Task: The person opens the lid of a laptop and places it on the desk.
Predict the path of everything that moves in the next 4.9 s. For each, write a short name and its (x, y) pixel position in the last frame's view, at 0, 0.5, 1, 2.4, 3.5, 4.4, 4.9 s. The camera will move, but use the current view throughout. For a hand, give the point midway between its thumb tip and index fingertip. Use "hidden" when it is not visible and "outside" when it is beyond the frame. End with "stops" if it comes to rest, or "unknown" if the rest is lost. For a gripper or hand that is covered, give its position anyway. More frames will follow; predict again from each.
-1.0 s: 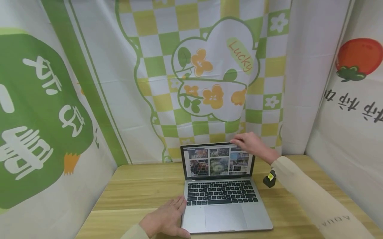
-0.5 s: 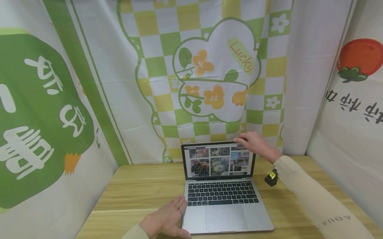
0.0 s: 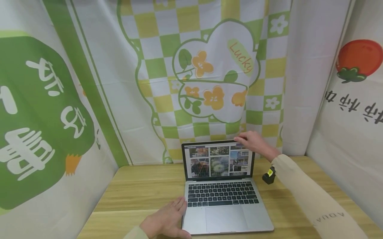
right hand: (231, 142) (233, 140) (231, 137) (234, 135) (238, 135) (241, 134) (244, 138)

